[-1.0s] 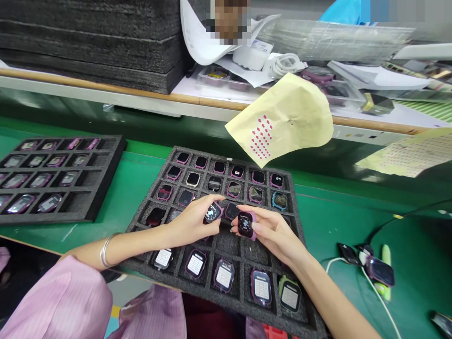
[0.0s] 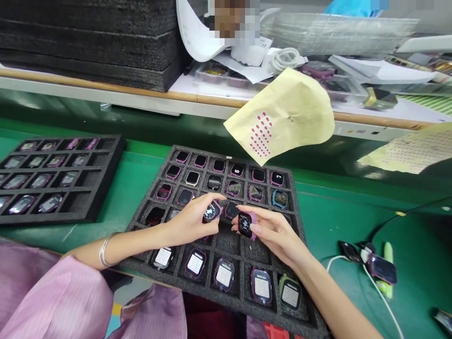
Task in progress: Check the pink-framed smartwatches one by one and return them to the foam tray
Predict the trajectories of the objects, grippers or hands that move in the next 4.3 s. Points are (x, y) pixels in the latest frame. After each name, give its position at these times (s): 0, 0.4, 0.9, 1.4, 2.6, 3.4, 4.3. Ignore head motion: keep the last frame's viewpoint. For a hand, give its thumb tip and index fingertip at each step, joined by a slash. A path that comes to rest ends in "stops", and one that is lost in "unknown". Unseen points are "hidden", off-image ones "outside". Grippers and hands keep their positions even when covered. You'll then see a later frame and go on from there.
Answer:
pink-framed smartwatch: (210, 212) (211, 210) (217, 210) (220, 212) (214, 216) (214, 215) (212, 212)
right hand: (251, 225)/(239, 206) (254, 224)/(243, 205) (250, 220)/(238, 201) (251, 222)/(242, 199) (247, 234)/(238, 213) stops

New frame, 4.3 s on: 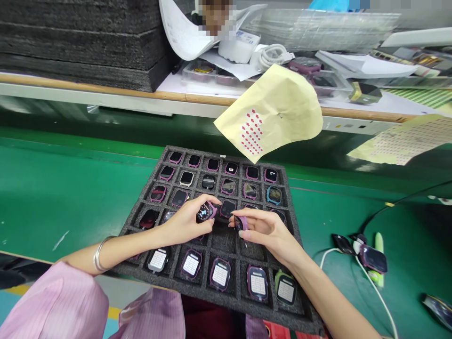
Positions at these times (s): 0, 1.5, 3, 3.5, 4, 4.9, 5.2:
pink-framed smartwatch: (206, 212) (213, 214) (207, 217) (207, 218) (206, 217) (212, 215) (216, 216)
left hand: (212, 219)/(221, 204) (219, 224)/(223, 206) (212, 224)/(222, 211) (212, 224)/(221, 211) (211, 224)/(220, 210) (217, 227)/(221, 205) (218, 221)/(223, 205)
right hand: (240, 234)/(233, 213) (243, 219)/(235, 199) (241, 236)/(233, 213) (240, 238)/(233, 214) (240, 236)/(233, 215) (247, 215)/(235, 202) (245, 221)/(236, 200)

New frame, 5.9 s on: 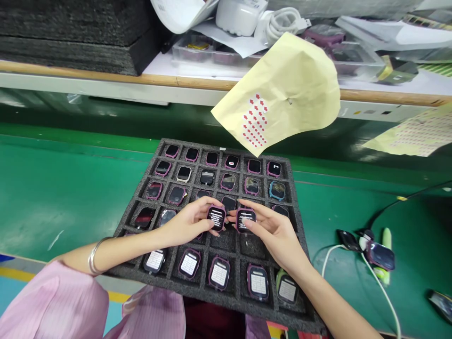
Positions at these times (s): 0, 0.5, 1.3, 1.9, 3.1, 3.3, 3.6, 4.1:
pink-framed smartwatch: (246, 220) (253, 234) (259, 245) stops
pink-framed smartwatch: (216, 218) (216, 224) (222, 210) (191, 209) (194, 208) (195, 212) (194, 217) (192, 216)
left hand: (218, 224)/(224, 208) (226, 225)/(225, 214) (229, 212)/(227, 192) (200, 222)/(203, 193) (205, 216)/(206, 196) (206, 220)/(208, 201) (201, 222)/(206, 212) (199, 221)/(203, 211)
right hand: (244, 218)/(239, 199) (251, 247)/(244, 209) (212, 228)/(204, 225) (196, 234)/(197, 225) (230, 224)/(216, 206) (233, 232)/(218, 207) (233, 228)/(220, 208) (230, 228)/(218, 209)

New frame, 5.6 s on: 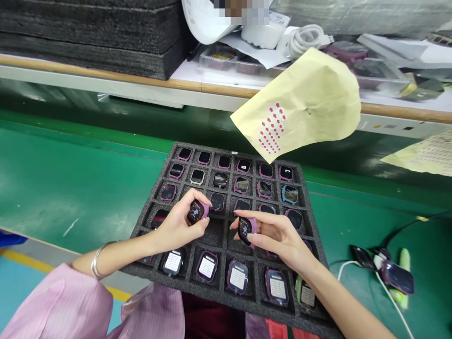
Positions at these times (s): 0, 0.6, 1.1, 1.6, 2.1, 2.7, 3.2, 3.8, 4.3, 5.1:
pink-framed smartwatch: (197, 211) (212, 215) (213, 216) (214, 218) (213, 221) (208, 228) stops
pink-framed smartwatch: (246, 229) (239, 221) (241, 224) (241, 225) (240, 235) (236, 235) stops
dark-framed smartwatch: (160, 218) (160, 218) (160, 218) (160, 218) (160, 218) (157, 217) (155, 217) (184, 194) (187, 198) (185, 203)
pink-framed smartwatch: hidden hidden hidden hidden hidden hidden (185, 226) (210, 210) stops
left hand: (204, 219)/(207, 208) (212, 225)/(224, 204) (211, 224)/(223, 204) (218, 221)/(225, 207) (220, 221)/(224, 210) (185, 221)/(185, 215) (168, 215)/(164, 216) (196, 195)/(199, 188) (196, 206)/(197, 185) (193, 209)/(199, 190)
right hand: (245, 235)/(235, 212) (243, 224)/(232, 202) (241, 226)/(232, 201) (238, 230)/(232, 201) (243, 244)/(230, 217) (207, 223)/(193, 217) (175, 231)/(176, 228) (211, 206)/(202, 190) (215, 207)/(204, 196) (214, 213)/(205, 196)

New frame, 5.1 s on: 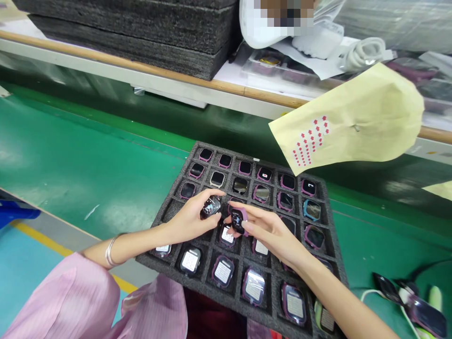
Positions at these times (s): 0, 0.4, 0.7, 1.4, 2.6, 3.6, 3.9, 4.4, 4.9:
pink-framed smartwatch: (239, 220) (241, 223) (243, 225) (244, 226) (248, 223) (243, 229) (244, 228) (247, 228) (249, 226)
right hand: (242, 222)/(231, 202) (244, 229)/(233, 207) (246, 231)/(234, 208) (247, 231)/(235, 209) (249, 225)/(240, 200) (246, 235)/(236, 212) (246, 234)/(236, 212) (248, 232)/(238, 211) (251, 228)/(240, 209)

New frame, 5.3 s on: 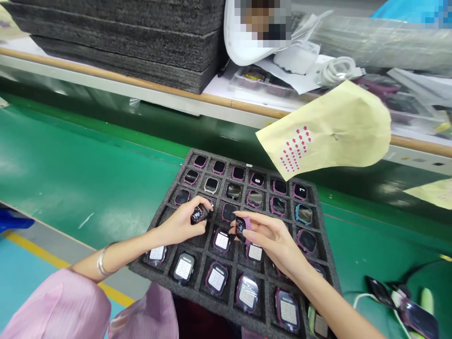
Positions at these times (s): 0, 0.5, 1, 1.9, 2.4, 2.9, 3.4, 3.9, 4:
dark-framed smartwatch: (200, 214) (198, 210) (208, 214) (210, 218) (205, 214) (175, 216) (167, 220) stops
pink-framed smartwatch: (242, 228) (243, 230) (238, 221) (241, 224) (239, 223) (190, 233) (195, 229) stops
pink-framed smartwatch: (182, 197) (182, 197) (182, 197) (182, 197) (182, 197) (182, 197) (182, 194) (191, 189) (195, 190)
pink-framed smartwatch: hidden hidden hidden hidden hidden (199, 202) (201, 201) (227, 206) (229, 209)
left hand: (204, 220)/(211, 208) (203, 218)/(209, 205) (210, 221)/(219, 201) (213, 223)/(219, 209) (212, 215)/(215, 206) (182, 229)/(190, 203) (187, 197)/(182, 194) (197, 182)/(199, 186) (204, 182)/(208, 184)
right hand: (242, 229)/(235, 211) (245, 232)/(235, 213) (243, 219)/(234, 203) (240, 222)/(233, 207) (237, 233)/(236, 200) (190, 248)/(188, 219) (196, 205)/(197, 200) (224, 199)/(222, 195) (225, 200)/(220, 196)

